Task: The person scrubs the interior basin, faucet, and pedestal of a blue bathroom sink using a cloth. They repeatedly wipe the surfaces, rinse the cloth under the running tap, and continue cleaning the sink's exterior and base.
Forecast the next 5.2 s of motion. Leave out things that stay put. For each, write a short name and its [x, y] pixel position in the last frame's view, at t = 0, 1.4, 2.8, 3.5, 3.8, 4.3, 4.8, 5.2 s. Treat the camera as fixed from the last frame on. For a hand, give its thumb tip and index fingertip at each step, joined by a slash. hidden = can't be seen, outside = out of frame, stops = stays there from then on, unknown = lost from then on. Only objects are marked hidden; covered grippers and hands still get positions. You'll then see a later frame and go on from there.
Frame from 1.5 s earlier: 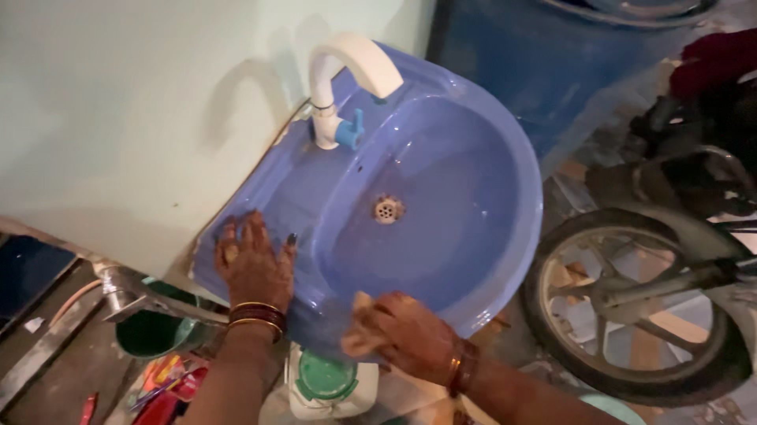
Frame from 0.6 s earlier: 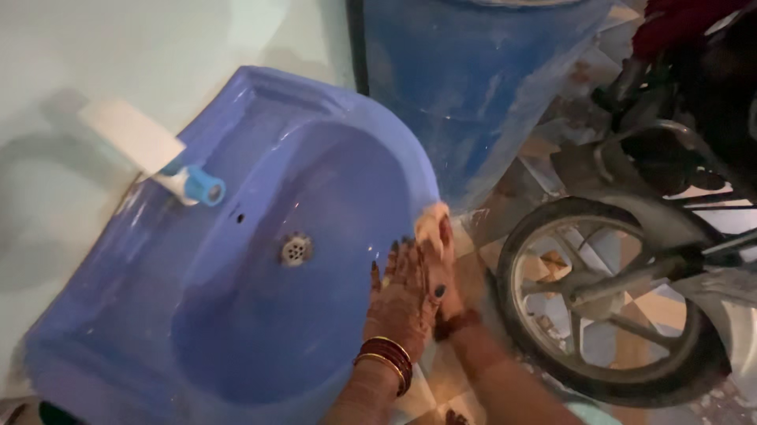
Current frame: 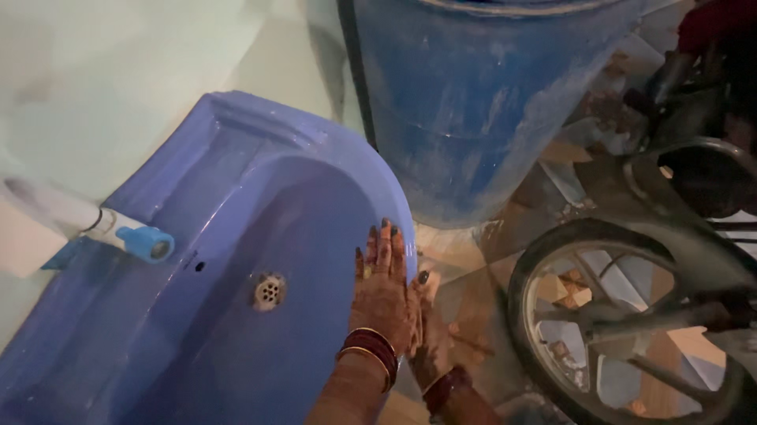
peach cleaning cloth: [427, 283] [420, 228] [282, 127] [320, 155] [332, 148] [356, 150] [392, 195] [402, 208]
left hand: [410, 286]/[392, 233] [414, 190]/[385, 149] [361, 129]/[320, 106] [362, 129]/[321, 102] [361, 130]/[321, 100] [363, 141]/[326, 112] [393, 195]/[363, 161] [400, 222]/[379, 181]
right hand: [418, 286]/[402, 271] [405, 234]/[402, 222] [305, 142]/[288, 146] [332, 169]/[315, 169] [350, 177]/[336, 179] [374, 173]/[363, 180] [399, 202]/[377, 214] [404, 225]/[378, 230]

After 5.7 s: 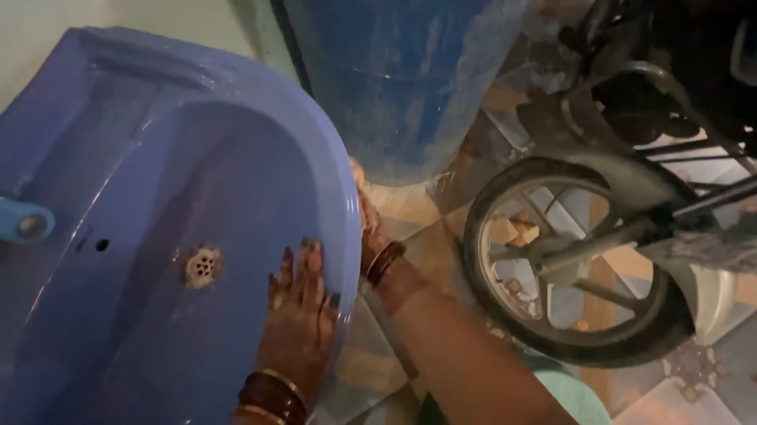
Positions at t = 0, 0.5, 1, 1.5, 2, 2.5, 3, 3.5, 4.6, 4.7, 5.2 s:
peach cleaning cloth: [357, 179] [378, 208] [370, 243] [362, 278] [378, 273] [368, 300] [383, 293] [368, 305] [482, 337] stops
mint green plastic stool: [568, 399] [568, 399] [568, 399] [568, 399] [568, 399] [568, 399] [568, 399] [568, 399] [534, 424] [534, 418] outside
left hand: [329, 296]/[313, 239] [333, 291]/[327, 233] [338, 288]/[333, 233] [329, 292]/[328, 233] [325, 331]/[328, 275] [303, 380]/[317, 318] [316, 383]/[324, 323] [332, 409]/[331, 344] [471, 339]/[468, 310] [474, 338]/[473, 310] [474, 339]/[478, 312]
right hand: [362, 186]/[337, 183] [356, 247]/[328, 242] [335, 309]/[313, 301] [356, 282]/[315, 277] [372, 291]/[332, 277] [359, 307]/[323, 295] [379, 307]/[341, 286] [367, 321]/[333, 310] [534, 381]/[543, 348] [539, 390]/[551, 353] outside/[544, 402]

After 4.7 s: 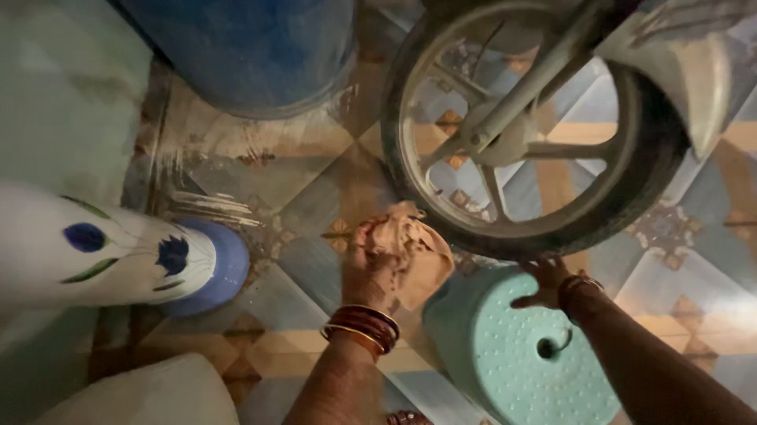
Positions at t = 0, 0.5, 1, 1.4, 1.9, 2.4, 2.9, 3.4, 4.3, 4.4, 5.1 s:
peach cleaning cloth: [412, 250] [421, 257] [405, 252] [291, 203] [78, 196] outside outside outside hidden hidden hidden
mint green plastic stool: [523, 348] [518, 384] [492, 404] hidden hidden hidden hidden hidden hidden hidden hidden
left hand: [393, 255]/[380, 218] [404, 263]/[400, 228] [393, 258]/[386, 224] [295, 224]/[280, 194] [120, 262]/[4, 219] unknown
right hand: [513, 308]/[517, 261] [529, 361]/[531, 327] [503, 352]/[509, 326] [327, 215]/[307, 196] [109, 196]/[91, 158] outside outside outside unknown

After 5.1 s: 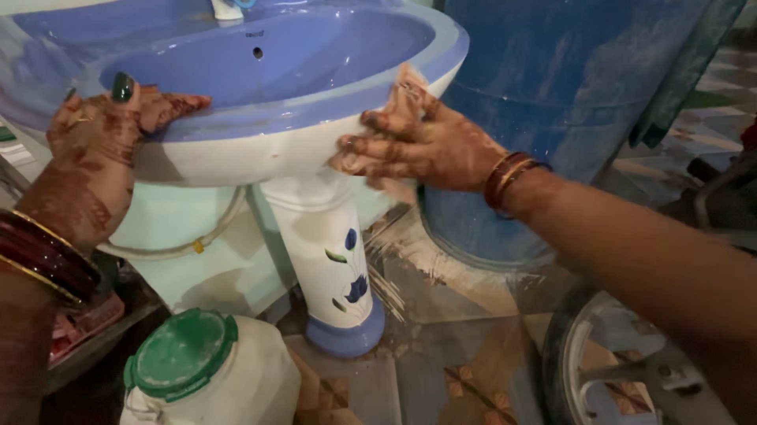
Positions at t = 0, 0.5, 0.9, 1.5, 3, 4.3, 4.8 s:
peach cleaning cloth: [396, 124] [241, 165] [264, 185] [104, 199] [144, 191] [106, 179] [260, 191]
left hand: [146, 91]/[193, 102] [121, 145]/[160, 98] [122, 236]/[110, 182] [71, 182]/[89, 214] [101, 174]/[157, 134] [85, 155]/[110, 138] [229, 171]/[249, 168]
right hand: [389, 161]/[335, 172] [262, 183]/[184, 192] [269, 218]/[227, 157] [266, 141]/[269, 87] [275, 140]/[282, 92] [271, 138]/[276, 87] [272, 136]/[276, 84]

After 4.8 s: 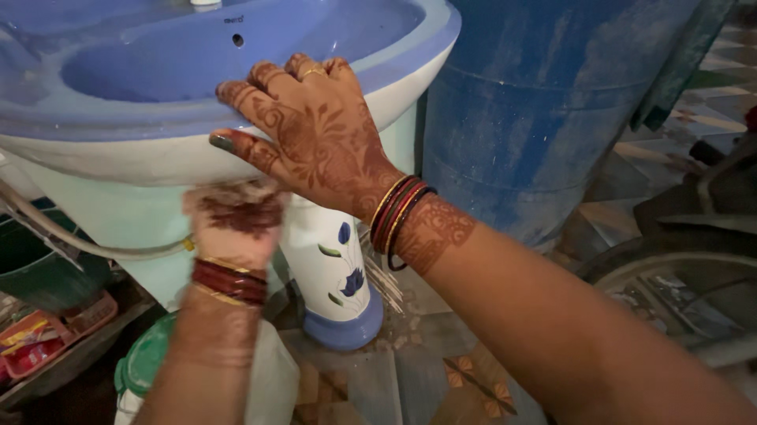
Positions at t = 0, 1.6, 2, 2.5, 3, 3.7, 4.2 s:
peach cleaning cloth: [234, 192] [262, 174] [222, 177] [345, 170] [436, 89] [409, 119] [351, 143]
left hand: [200, 172]/[220, 169] [201, 153]/[228, 151] [156, 153]/[191, 193] [351, 160]/[374, 158] [211, 89]/[204, 105] [228, 116]/[235, 106] [224, 109]/[238, 104]
right hand: [219, 139]/[224, 81] [337, 96]/[314, 72] [336, 94]/[313, 70] [353, 185]/[352, 147] [414, 89]/[456, 62] [397, 117]/[418, 108] [348, 155]/[368, 135]

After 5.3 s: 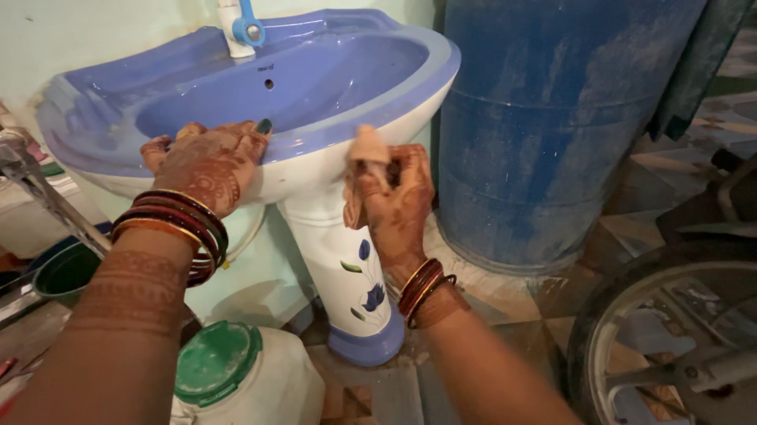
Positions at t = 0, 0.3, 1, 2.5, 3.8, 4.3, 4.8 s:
peach cleaning cloth: [365, 163] [378, 164] [347, 165] [365, 158] [304, 180] [291, 209] [287, 189]
left hand: [254, 142]/[262, 133] [259, 141]/[260, 132] [254, 137]/[253, 132] [251, 137]/[256, 134] [258, 112]/[271, 130] [254, 113]/[263, 133] [255, 118]/[263, 112]
right hand: [364, 173]/[379, 152] [372, 169]/[388, 155] [356, 175]/[378, 146] [365, 159]/[393, 142] [319, 198]/[315, 174] [305, 211]/[292, 201] [300, 206]/[287, 179]

